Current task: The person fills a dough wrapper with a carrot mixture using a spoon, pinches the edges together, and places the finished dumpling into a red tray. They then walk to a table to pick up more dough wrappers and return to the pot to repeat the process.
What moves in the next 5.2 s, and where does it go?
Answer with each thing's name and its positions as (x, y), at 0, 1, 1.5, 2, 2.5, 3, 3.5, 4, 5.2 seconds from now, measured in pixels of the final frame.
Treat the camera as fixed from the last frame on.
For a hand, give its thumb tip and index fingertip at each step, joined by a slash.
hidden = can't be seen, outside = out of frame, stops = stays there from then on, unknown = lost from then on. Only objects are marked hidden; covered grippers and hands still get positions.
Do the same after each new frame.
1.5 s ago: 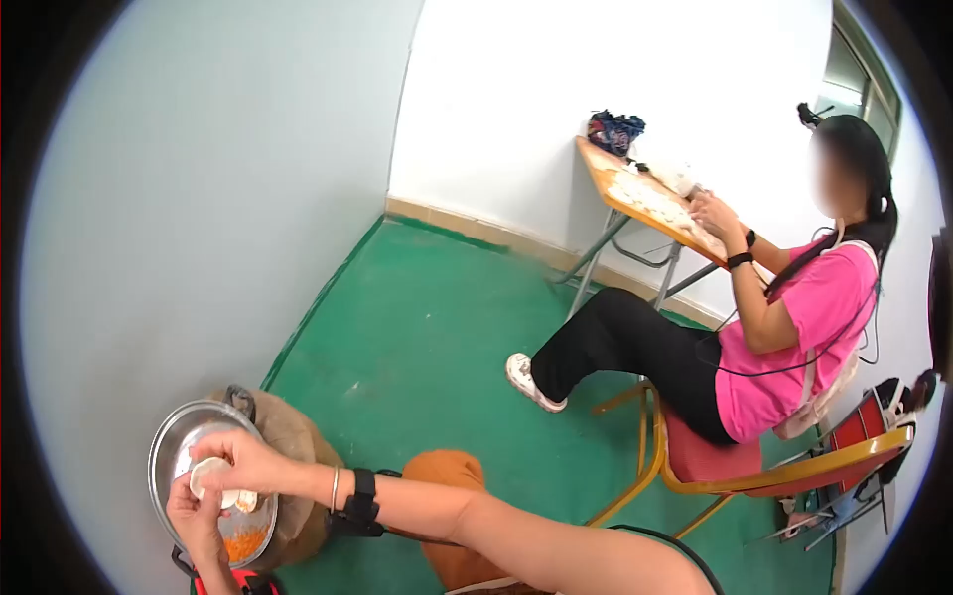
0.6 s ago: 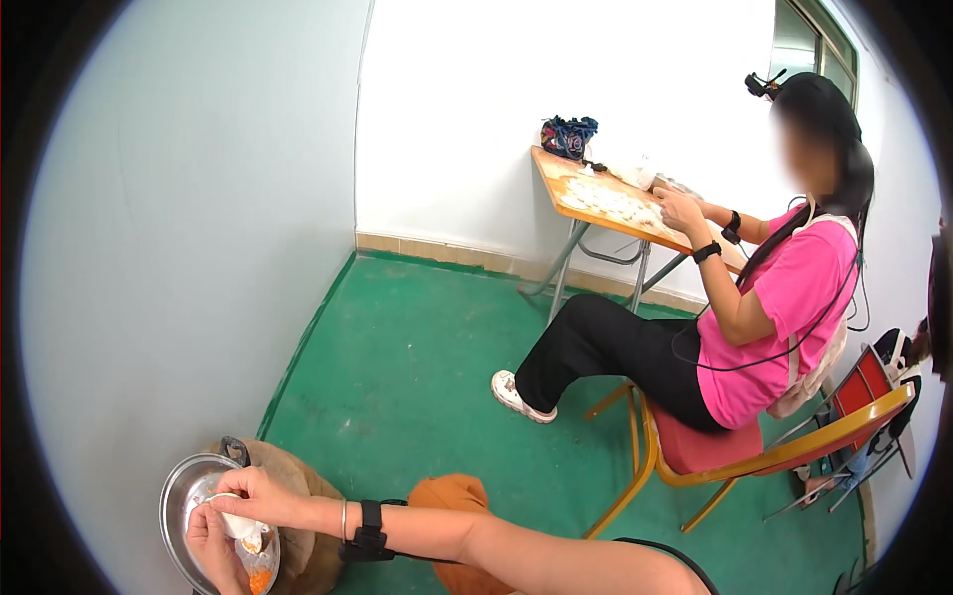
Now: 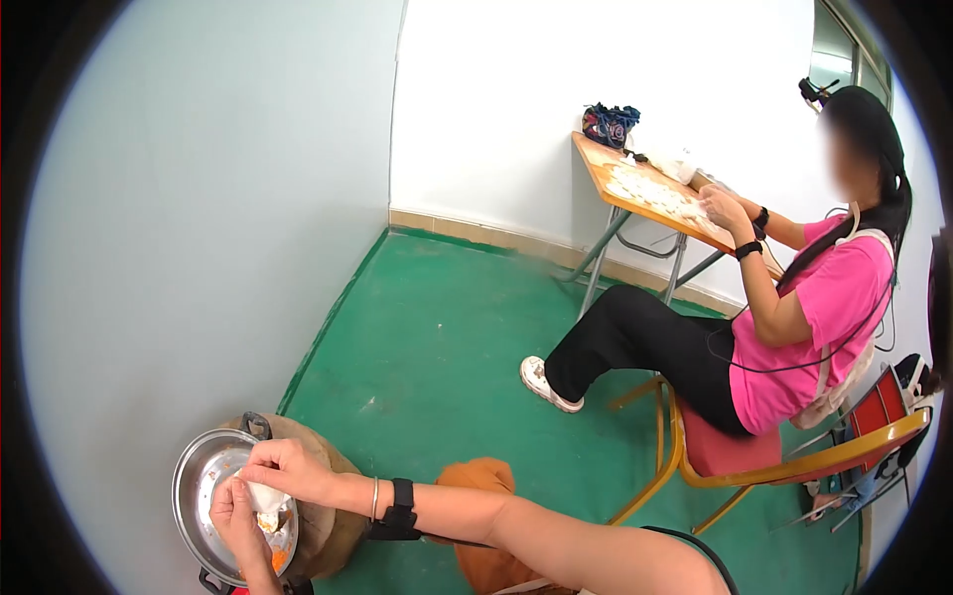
left hand: (235, 481)/(245, 479) (233, 489)/(230, 476) (224, 491)/(233, 494) (257, 491)/(244, 482) (265, 501)/(250, 492) (270, 504)/(256, 488) (241, 482)/(245, 480) (240, 476)/(240, 469) (250, 502)/(248, 481)
right hand: (247, 471)/(253, 475) (228, 471)/(229, 475) (237, 481)/(236, 481) (245, 476)/(244, 476) (249, 487)/(249, 486) (248, 496)/(245, 492) (259, 444)/(255, 438) (296, 377)/(306, 344) (240, 488)/(238, 483)

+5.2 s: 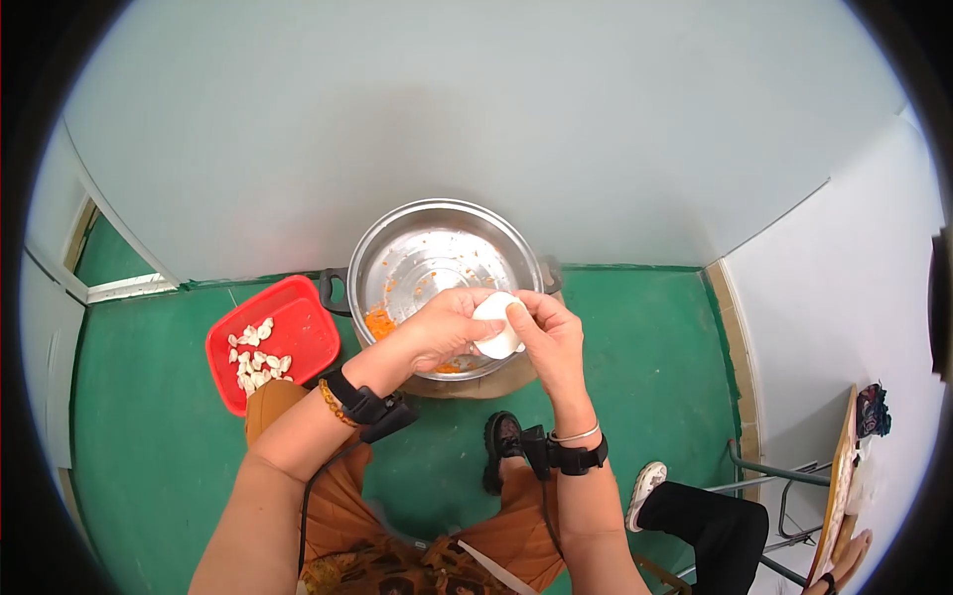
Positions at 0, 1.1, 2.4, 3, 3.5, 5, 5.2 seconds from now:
white dough wrapper: (497, 324) (486, 307) (396, 213) (388, 208) (385, 209) (449, 280) (452, 279)
white plastic spoon: (495, 348) (495, 348) (446, 341) (442, 346) (441, 332) (489, 287) (483, 281)
left hand: (505, 323)/(518, 307) (488, 304)/(497, 292) (385, 203)/(397, 192) (377, 200)/(388, 187) (375, 201)/(386, 187) (435, 260)/(454, 258) (436, 259)/(455, 257)
right hand: (513, 305)/(510, 297) (513, 293)/(508, 283) (455, 346)/(456, 340) (443, 344)/(449, 345) (448, 311)/(445, 316) (513, 313)/(514, 301) (501, 325)/(505, 309)

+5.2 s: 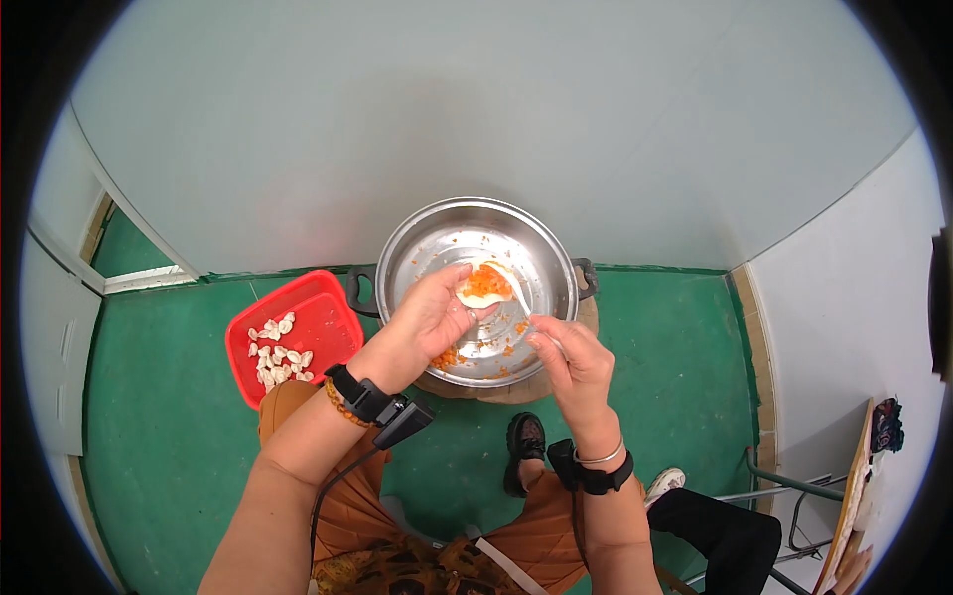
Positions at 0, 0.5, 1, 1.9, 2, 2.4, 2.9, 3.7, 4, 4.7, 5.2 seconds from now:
white dough wrapper: (482, 286) (483, 284) (482, 287) (474, 281) (473, 278) (485, 283) (504, 302) (525, 334) (521, 334) (521, 325) (530, 321)
white plastic spoon: (517, 292) (524, 284) (517, 293) (537, 297) (542, 304) (520, 335) (519, 345) stops
left hand: (466, 265)/(485, 262) (467, 265)/(486, 264) (466, 268)/(486, 265) (461, 260)/(478, 257) (461, 259)/(472, 254) (474, 266)/(488, 263) (493, 283)/(514, 284) (515, 299)/(530, 307) (518, 301)/(532, 310) (538, 338)/(549, 315) (537, 327)/(545, 305)
right hand: (534, 337)/(538, 321) (544, 333)/(550, 316) (534, 331)/(539, 318) (570, 318)/(566, 311) (576, 309)/(569, 306) (533, 346)/(543, 340) (527, 344)/(552, 309) (530, 346)/(538, 316) (532, 343)/(537, 319) (540, 332)/(544, 317) (547, 326)/(550, 314)

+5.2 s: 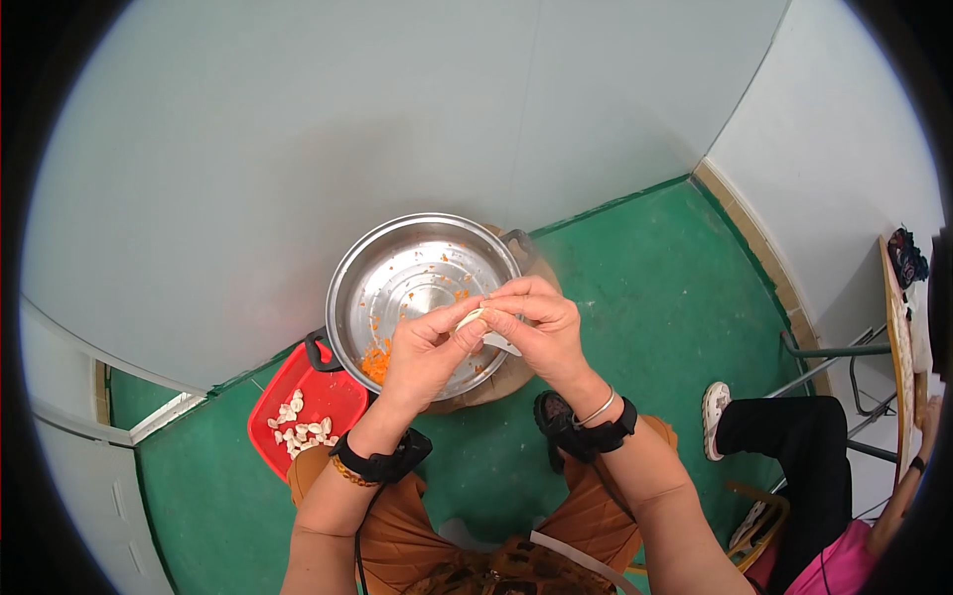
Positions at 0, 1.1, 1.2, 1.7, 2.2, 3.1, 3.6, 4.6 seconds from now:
left hand: (479, 323)/(482, 298) (457, 305)/(474, 294) (457, 304)/(474, 291) (463, 308)/(472, 290) (465, 313)/(469, 293) (470, 320)/(471, 298) (473, 322)/(474, 302) (482, 330)/(482, 313)
right hand: (489, 318)/(487, 305) (497, 325)/(497, 303) (498, 323)/(497, 304) (504, 316)/(504, 311) (507, 325)/(505, 303) (506, 326)/(504, 310) (508, 323)/(508, 316) (510, 329)/(510, 322)

